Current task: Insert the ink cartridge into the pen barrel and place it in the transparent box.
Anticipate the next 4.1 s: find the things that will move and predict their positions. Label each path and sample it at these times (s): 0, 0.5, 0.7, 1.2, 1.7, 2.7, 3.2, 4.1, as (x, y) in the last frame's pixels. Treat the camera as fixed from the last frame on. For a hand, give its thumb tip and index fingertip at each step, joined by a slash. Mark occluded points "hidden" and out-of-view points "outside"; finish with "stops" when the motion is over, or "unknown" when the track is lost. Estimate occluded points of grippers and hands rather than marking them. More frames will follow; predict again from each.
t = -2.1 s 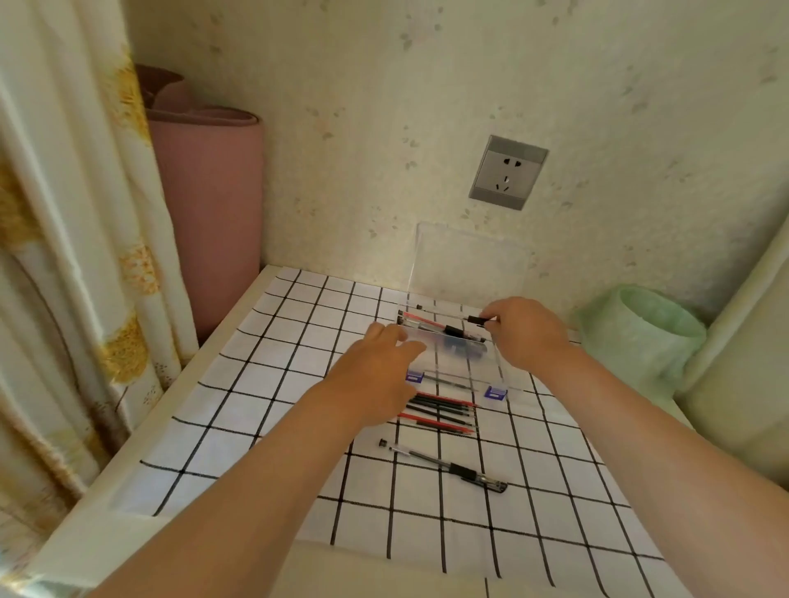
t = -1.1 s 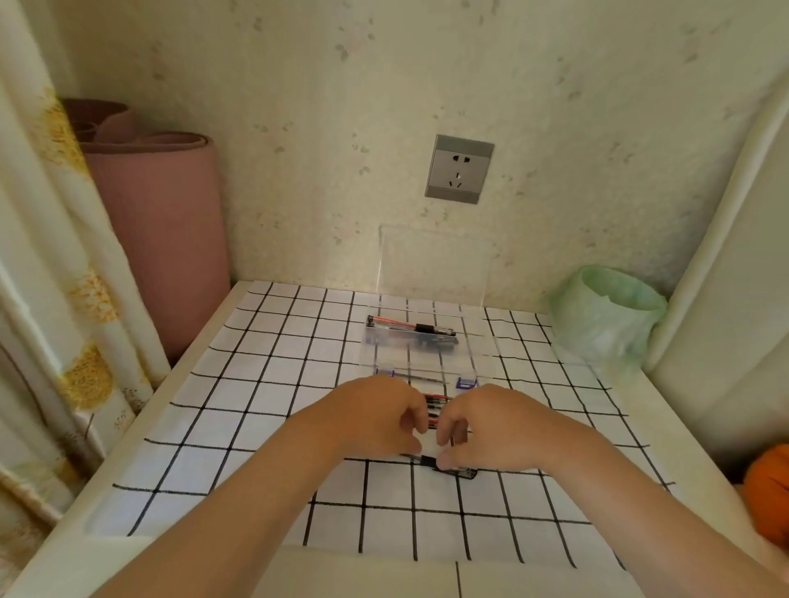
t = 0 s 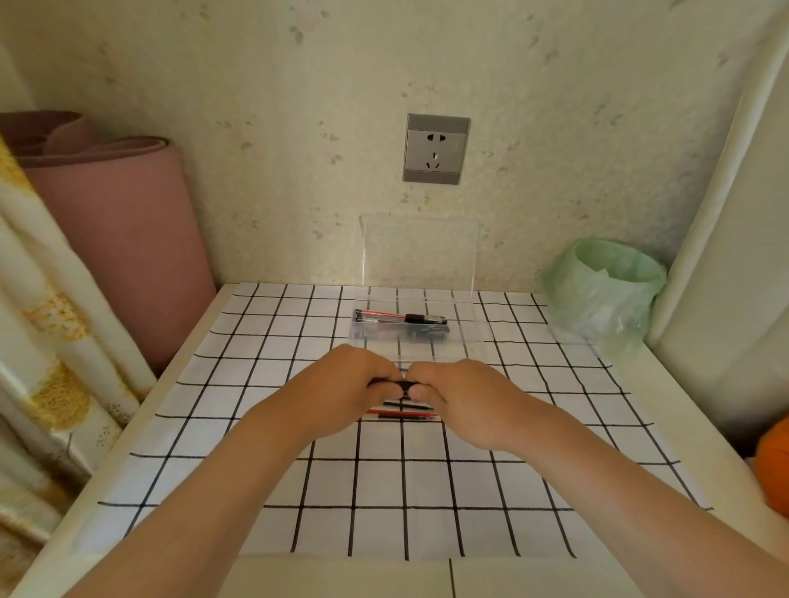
clear gel pen with black grip: (385, 386) (367, 389) (374, 394) (383, 396) (389, 393) (387, 392) (352, 378) (364, 383)
clear pen cap with black clip: hidden (451, 422) (452, 434) (460, 437) stops
thin black ink refill: hidden hidden hidden hidden hidden hidden (413, 379) (409, 397)
left hand: (401, 386)/(407, 397) (387, 398)/(390, 390) (390, 401)/(395, 393) (398, 400)/(405, 401) (398, 389)/(393, 411) (400, 378)/(397, 407) (377, 387)/(379, 393) (384, 388)/(386, 382)
right hand: (411, 383)/(411, 395) (457, 420)/(437, 425) (451, 443)/(433, 423) (421, 401)/(415, 405) (416, 398)/(411, 378) (420, 390)/(426, 383) (435, 379)/(434, 380) (452, 410)/(460, 409)

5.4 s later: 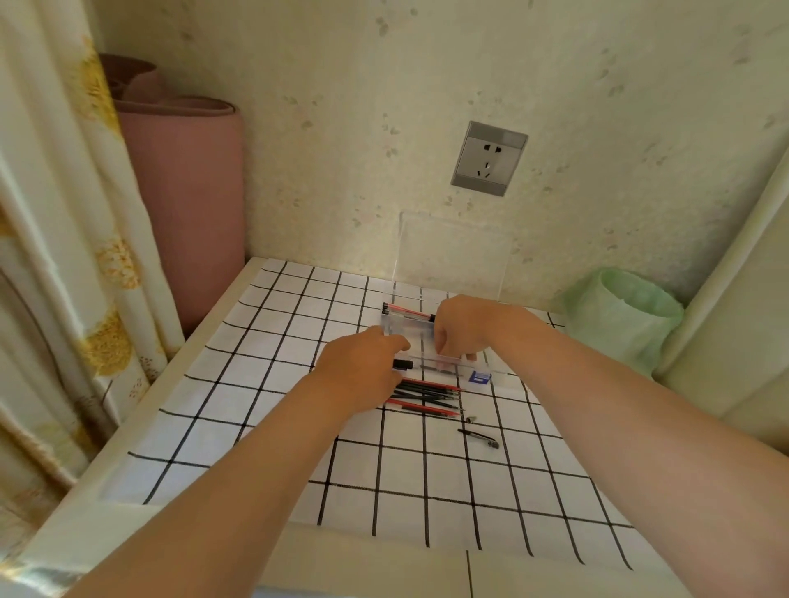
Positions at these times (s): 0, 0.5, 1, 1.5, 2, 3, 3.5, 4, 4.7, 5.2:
clear gel pen with black grip: (385, 363) (387, 359) (393, 342) (399, 361) (407, 362) (412, 376) (423, 373) (419, 379) stops
small metal pen tip cone: (471, 419) (471, 419) (471, 419) (471, 419) (471, 419) (471, 419) (470, 418) (469, 383) (458, 385) (457, 389)
thin black ink refill: (436, 369) (440, 360) (444, 323) (479, 380) (487, 381) (450, 375) (456, 366) (460, 383) hidden hidden
left hand: (404, 363)/(412, 332) (408, 359)/(412, 333) (414, 334)/(412, 337) (415, 359)/(431, 364) (421, 358)/(439, 369) (432, 373)/(448, 357) (439, 365)/(457, 364) (439, 379)/(452, 385) (443, 388)/(447, 390) (442, 385)/(444, 394)
right hand: (449, 349)/(447, 357) (445, 343)/(448, 356) (452, 333)/(450, 330) (483, 381)/(470, 377) (488, 380)/(476, 379) (466, 376)/(455, 348) (475, 421)/(464, 413) (467, 385)/(468, 380) (454, 392)/(452, 382) (451, 395)/(453, 383)

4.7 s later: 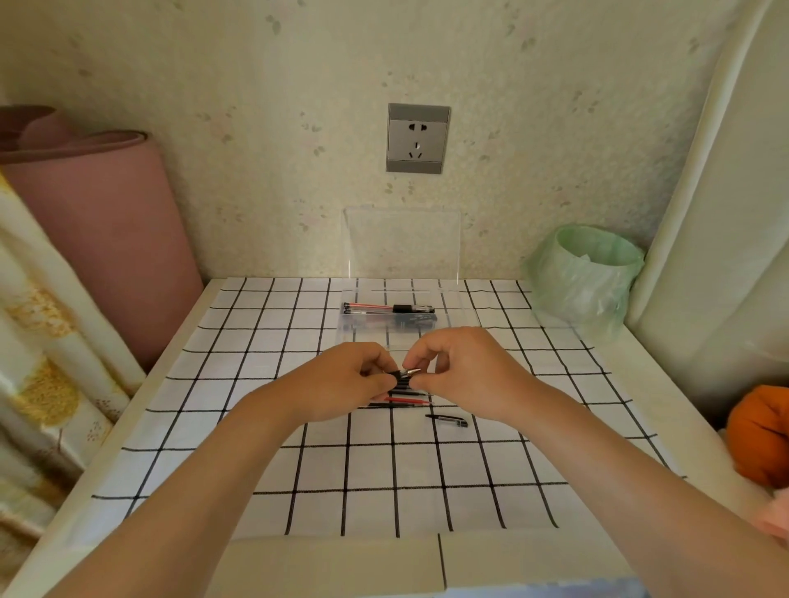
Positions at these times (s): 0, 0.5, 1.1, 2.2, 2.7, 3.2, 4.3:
clear gel pen with black grip: (374, 376) (373, 376) (374, 379) (367, 386) (368, 379) (372, 378) (389, 316)
clear pen cap with black clip: (448, 419) (448, 419) (448, 419) (444, 417) (426, 381) (423, 377) (433, 321)
small metal pen tip cone: (413, 372) (412, 376) (405, 378) (410, 393) (405, 382) (408, 380) hidden
left hand: (397, 378)/(402, 379) (395, 375)/(399, 383) (394, 377)/(398, 386) (378, 390)/(385, 387) (387, 380)/(395, 384) (390, 379)/(396, 384) (347, 336)/(349, 295)
right hand: (409, 380)/(405, 370) (405, 383)/(405, 371) (401, 370)/(403, 373) (443, 432)/(440, 409) (427, 383)/(419, 381) (418, 379)/(410, 375) (422, 318)/(411, 312)

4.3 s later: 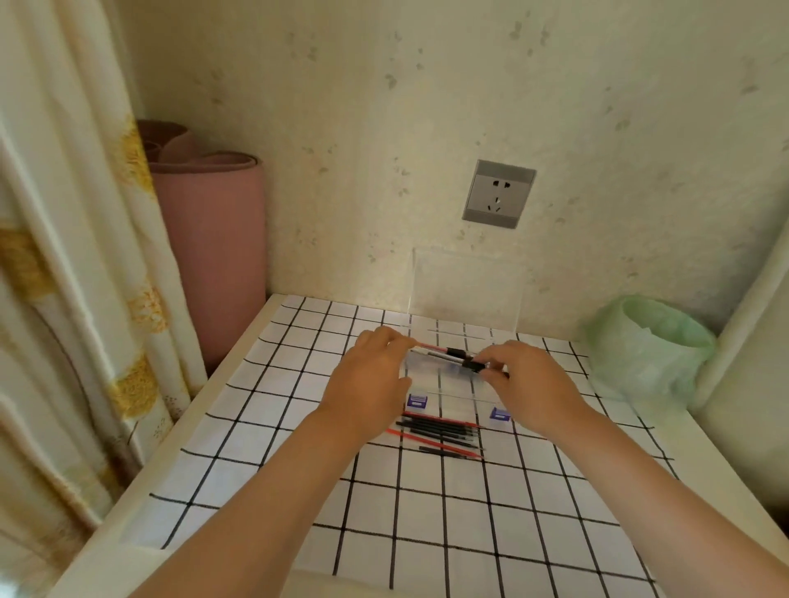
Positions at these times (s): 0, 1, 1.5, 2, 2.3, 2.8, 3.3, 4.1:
clear pen cap with black clip: (493, 371) (478, 357) stops
bunch of red and black ink refills: (436, 435) (436, 435) (426, 432) (425, 443) (425, 444) (426, 446) (439, 379) (444, 387)
left hand: (410, 373)/(416, 333) (415, 391)/(422, 367) (417, 436)/(430, 415) (423, 441)/(423, 431) (423, 443)/(419, 438) (422, 445)/(418, 434) (431, 382)/(438, 371) (440, 411)/(441, 367)
right hand: (483, 367)/(471, 359) (486, 358)/(461, 345) (439, 445)/(433, 409) (449, 436)/(448, 421) (454, 436)/(448, 423) (444, 440)/(442, 427) (466, 384)/(459, 382) (458, 404)/(452, 368)

